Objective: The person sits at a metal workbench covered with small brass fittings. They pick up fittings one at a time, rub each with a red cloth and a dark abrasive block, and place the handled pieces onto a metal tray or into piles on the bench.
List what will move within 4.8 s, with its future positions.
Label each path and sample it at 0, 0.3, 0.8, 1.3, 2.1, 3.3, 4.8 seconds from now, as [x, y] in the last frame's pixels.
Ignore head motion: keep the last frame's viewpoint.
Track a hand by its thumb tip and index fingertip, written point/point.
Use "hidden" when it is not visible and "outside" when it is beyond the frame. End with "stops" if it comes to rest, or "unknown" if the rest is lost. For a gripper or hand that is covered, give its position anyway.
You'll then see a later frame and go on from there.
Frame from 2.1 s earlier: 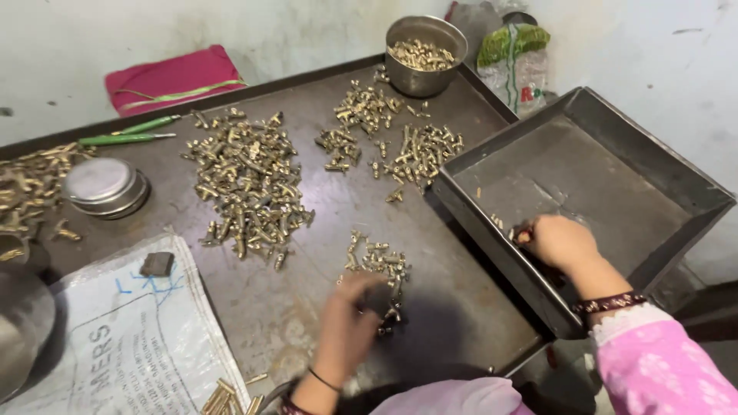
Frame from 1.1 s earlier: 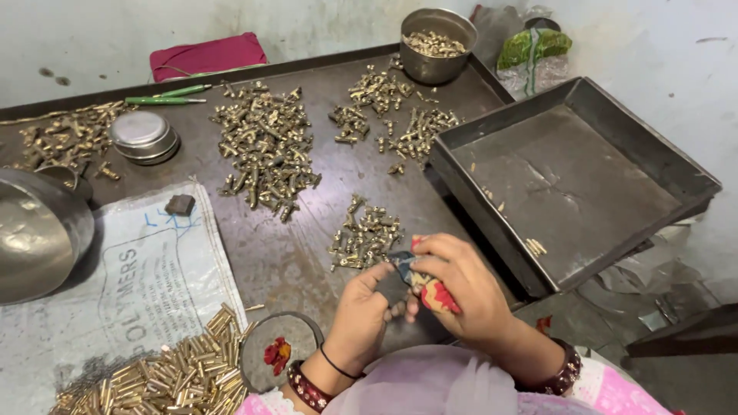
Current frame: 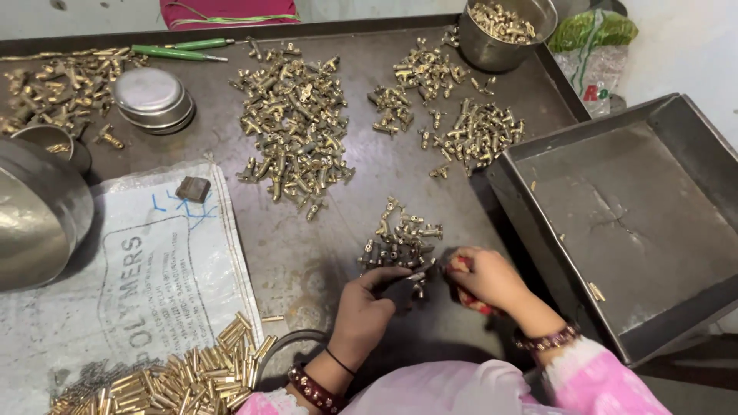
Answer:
red patterned cloth: [467, 284] [479, 327] [498, 329] [565, 235] [500, 325] [471, 277] [570, 237]
dark abrasive block: [398, 288] [424, 319] [420, 308] [422, 311] [424, 316] [399, 289] [373, 255]
small brass fitting: [424, 267] [440, 301] [430, 292] hidden hidden hidden hidden
left hand: [394, 301]/[410, 273] [418, 332]/[431, 305] [407, 316]/[428, 283] [321, 187]/[318, 159] [423, 326]/[439, 304] [397, 299]/[411, 273] [366, 269]/[379, 235]
right hand: [452, 274]/[454, 265] [454, 299]/[452, 301] [473, 293]/[467, 293] [560, 238]/[571, 238] [471, 334]/[472, 309] [452, 253]/[452, 251] [560, 241]/[577, 246]

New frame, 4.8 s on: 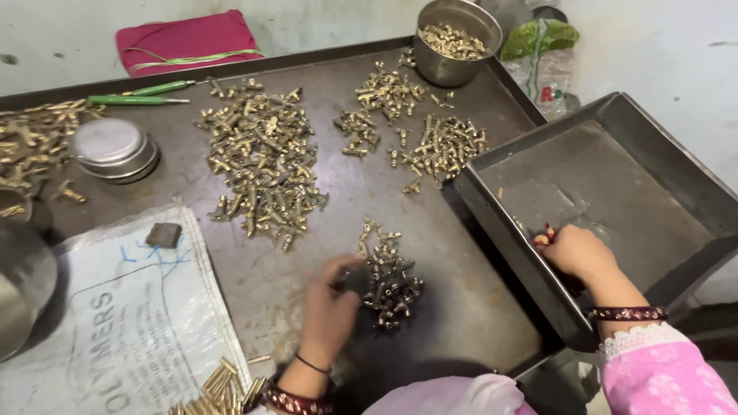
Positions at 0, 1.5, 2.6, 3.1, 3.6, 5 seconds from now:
red patterned cloth: [544, 237] [457, 272] [436, 320] [451, 329] [579, 247] [475, 328]
dark abrasive block: [354, 280] [357, 305] [395, 327] hidden hidden [413, 324]
left hand: [348, 295]/[359, 260] [364, 305]/[375, 287] [382, 343]/[396, 292] [303, 209]/[300, 194] [352, 228]/[348, 223] [411, 330]/[425, 314]
right hand: [535, 242]/[553, 245] [443, 274]/[433, 262] [418, 324]/[411, 309] [429, 331]/[433, 330] [569, 238]/[559, 216] [451, 335]/[447, 310]

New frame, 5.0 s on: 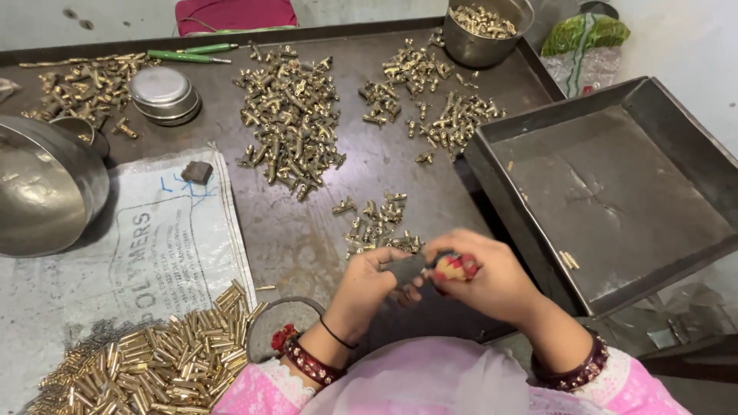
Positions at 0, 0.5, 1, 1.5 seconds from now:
red patterned cloth: [457, 269] [441, 274] [444, 257] [432, 258]
dark abrasive block: [405, 270] [390, 270] [353, 243] [388, 268]
small brass fitting: [426, 273] [418, 266] [412, 259] [406, 253]
left hand: [403, 274]/[417, 263] [396, 270]/[407, 261] [354, 245]/[362, 226] [385, 272]/[394, 249]
right hand: [435, 275]/[433, 249] [428, 275]/[420, 251] [436, 259]/[429, 248] [416, 260]/[413, 246]

